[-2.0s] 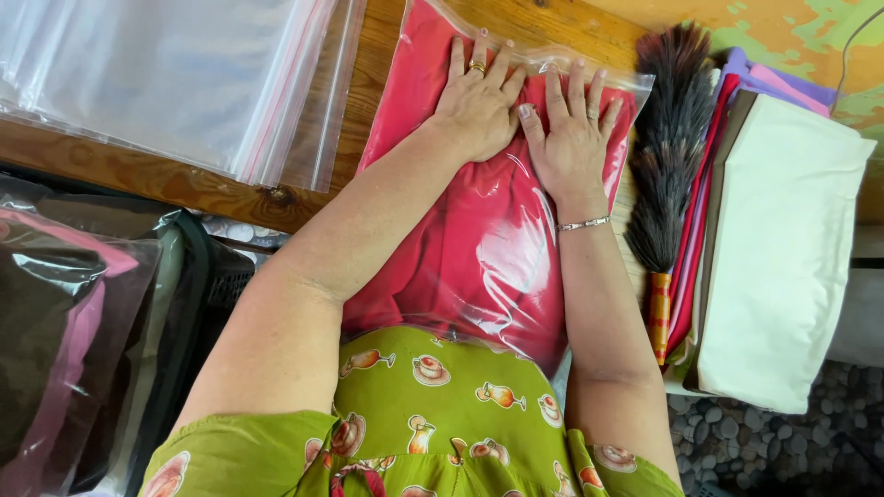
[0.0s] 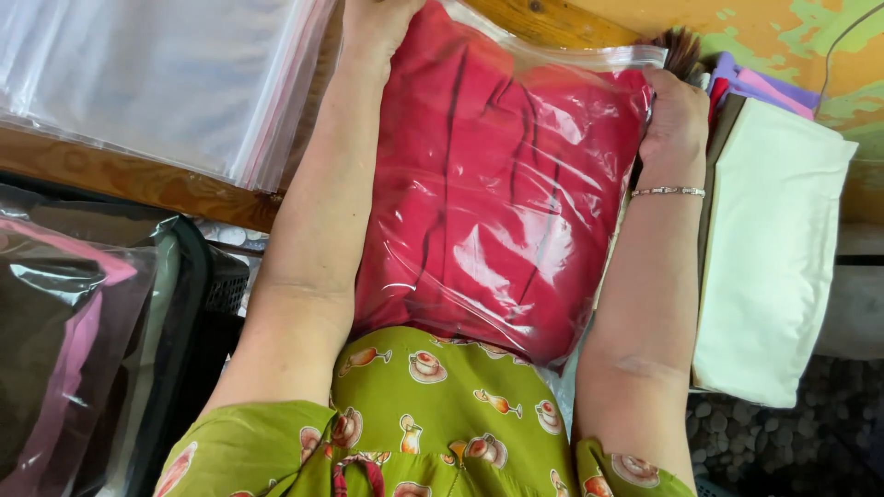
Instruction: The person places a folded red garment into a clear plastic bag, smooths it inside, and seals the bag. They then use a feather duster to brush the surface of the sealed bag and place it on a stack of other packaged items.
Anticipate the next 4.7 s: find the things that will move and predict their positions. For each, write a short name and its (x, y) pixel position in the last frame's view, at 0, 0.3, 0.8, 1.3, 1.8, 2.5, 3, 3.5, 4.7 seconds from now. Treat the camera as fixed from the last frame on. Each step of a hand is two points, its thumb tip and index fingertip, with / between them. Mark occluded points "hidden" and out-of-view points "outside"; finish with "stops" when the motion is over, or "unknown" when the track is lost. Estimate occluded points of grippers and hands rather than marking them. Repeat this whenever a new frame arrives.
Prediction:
clear plastic zip bag: (500, 186) (494, 179) (497, 174) (483, 179) (474, 182) (474, 183) (482, 177) (475, 190) (539, 151)
folded red garment: (497, 196) (492, 188) (494, 186) (479, 191) (470, 194) (467, 196) (476, 192) (472, 200) (527, 161)
left hand: outside outside outside outside/(437, 0) outside/(453, 10) outside/(457, 10) outside (466, 49)/(446, 17) (540, 257)/(535, 146)
right hand: (642, 76)/(650, 89) (650, 81)/(648, 95) (663, 93)/(658, 105) (494, 63)/(496, 19) (454, 39)/(472, 35) (457, 50)/(479, 63) (490, 44)/(503, 48) (480, 53)/(506, 67) (717, 57)/(703, 82)

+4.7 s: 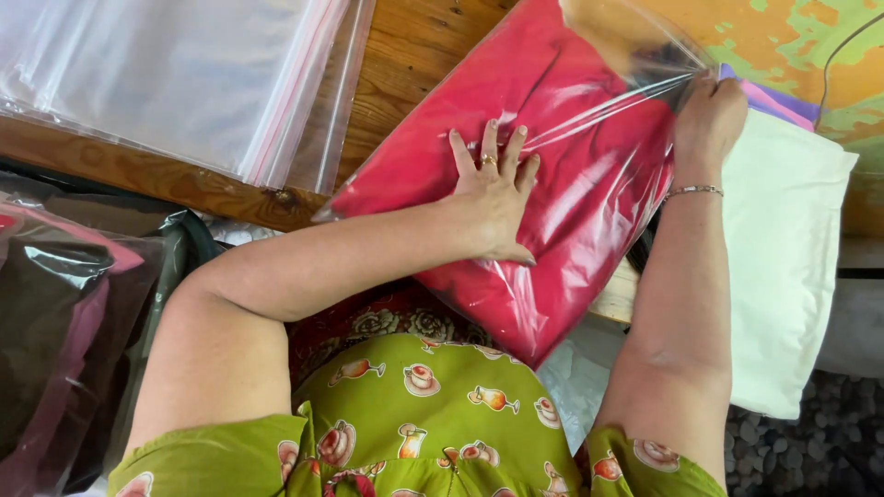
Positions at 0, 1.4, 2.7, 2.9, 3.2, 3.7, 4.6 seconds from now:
clear plastic zip bag: (539, 159) (467, 147) (461, 140) (465, 140) (466, 142) (454, 144) (454, 144)
folded red garment: (528, 168) (457, 141) (444, 127) (447, 130) (450, 132) (440, 133) (438, 137)
left hand: (537, 261)/(534, 153) (566, 122)/(532, 56) (564, 177)/(563, 108) (560, 161)/(565, 93) (569, 151)/(570, 72) (565, 172)/(566, 102) (558, 201)/(564, 125)
right hand: (713, 71)/(701, 95) (552, 251)/(540, 260) (592, 169)/(583, 193) (538, 205)/(525, 188) (542, 151)/(554, 112) (553, 136)/(559, 98) (654, 209)/(652, 180)

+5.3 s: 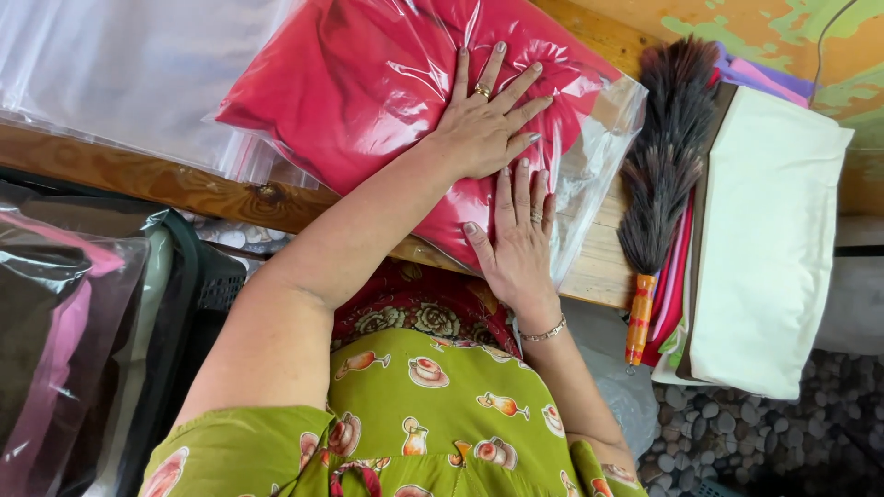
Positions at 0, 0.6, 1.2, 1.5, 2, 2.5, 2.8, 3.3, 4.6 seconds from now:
clear plastic zip bag: (435, 121) (440, 124) (438, 119) (440, 121) (449, 112) (515, 152) (499, 149) (492, 175) (484, 160)
folded red garment: (418, 115) (424, 117) (424, 115) (425, 114) (429, 108) (508, 161) (489, 158) (486, 186) (480, 178)
left hand: (538, 135)/(552, 96) (540, 77)/(535, 23) (534, 78)/(531, 25) (532, 77)/(530, 22) (528, 56)/(523, 11) (500, 72)/(467, 34) (494, 106)/(484, 47) (476, 138)/(439, 116) (530, 71)/(517, 38)
right hand: (469, 222)/(504, 169) (470, 222)/(504, 166) (472, 222)/(509, 166) (451, 207)/(487, 141) (484, 221)/(481, 187) (666, 158)/(706, 118) (483, 193)/(520, 145) (541, 221)/(561, 166) (549, 98)/(574, 70)

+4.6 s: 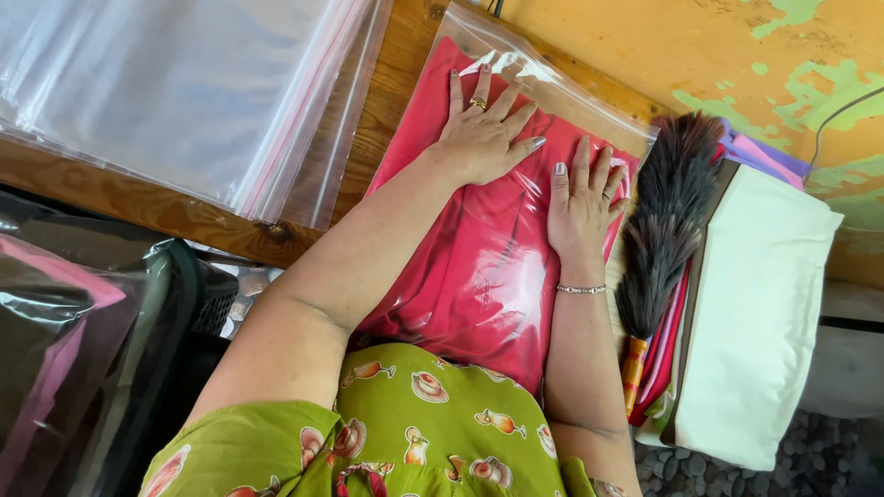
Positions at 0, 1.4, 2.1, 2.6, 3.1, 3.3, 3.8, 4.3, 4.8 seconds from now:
clear plastic zip bag: (490, 214) (495, 205) (497, 210) (506, 204) (494, 206) (493, 207) (503, 205) (504, 187) (508, 185)
folded red garment: (485, 231) (487, 220) (491, 225) (501, 218) (489, 219) (488, 220) (498, 218) (498, 200) (501, 198)
left hand: (545, 141)/(535, 102) (522, 101)/(495, 66) (522, 102)/(488, 55) (530, 108)/(489, 56) (568, 127)/(550, 90) (528, 208)/(502, 145) (495, 268)/(490, 189) (490, 271)/(484, 189) (478, 264)/(473, 197)
right hand: (559, 165)/(585, 138) (557, 167)/(587, 137) (554, 165)/(585, 137) (431, 263)/(465, 204) (434, 259)/(459, 203) (470, 263)/(481, 210) (525, 265)/(564, 223) (518, 265)/(561, 221) (505, 286)/(555, 225)

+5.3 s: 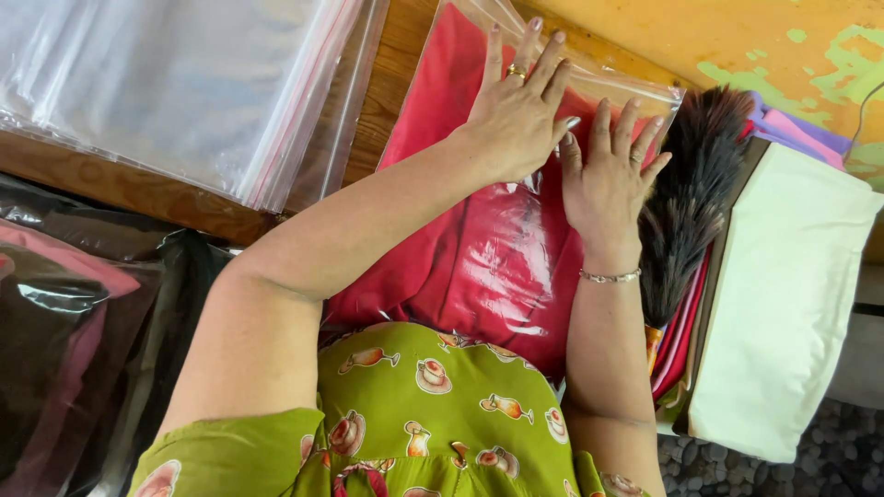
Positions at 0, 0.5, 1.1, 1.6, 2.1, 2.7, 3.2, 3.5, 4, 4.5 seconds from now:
clear plastic zip bag: (490, 196) (492, 194) (496, 190) (499, 194) (499, 187) (495, 186) (503, 185) (497, 180) stops
left hand: (577, 118)/(568, 61) (554, 121)/(539, 75) (552, 100)/(536, 61) (519, 65)/(511, 37) (464, 3)/(439, 12) outside/(453, 11) outside/(455, 9) outside/(465, 2) outside/(473, 8) outside/(478, 12)
right hand: (567, 138)/(607, 103) (562, 143)/(589, 109) (588, 116)/(612, 95) (600, 112)/(618, 97) (595, 115)/(617, 98) (603, 111)/(616, 98) (604, 94)/(635, 67) (520, 18)/outside (491, 18)/(487, 6) (494, 12)/(490, 7)

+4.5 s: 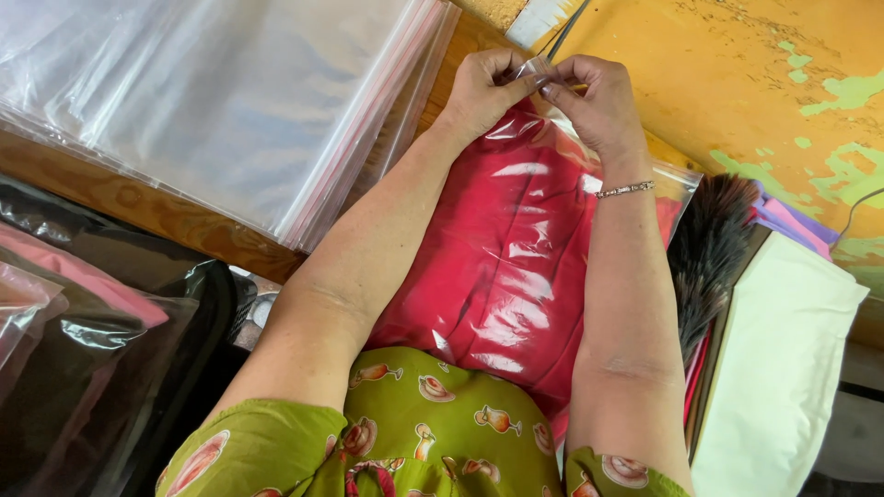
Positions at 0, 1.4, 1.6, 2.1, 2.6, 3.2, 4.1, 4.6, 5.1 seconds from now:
left hand: (545, 77)/(528, 88) (542, 84)/(538, 87) (544, 87)/(535, 85) (544, 83)/(533, 83) (528, 74)/(519, 75) (512, 69)/(505, 70) (594, 138)/(630, 116) (691, 168)/(688, 174) (691, 171)/(683, 177)
right hand: (543, 90)/(541, 85) (550, 105)/(552, 102) (554, 107)/(554, 107) (564, 111)/(566, 111) (597, 142)/(604, 151) (667, 187)/(669, 187) (699, 185)/(704, 178) (703, 185)/(712, 186) (710, 189)/(721, 179)

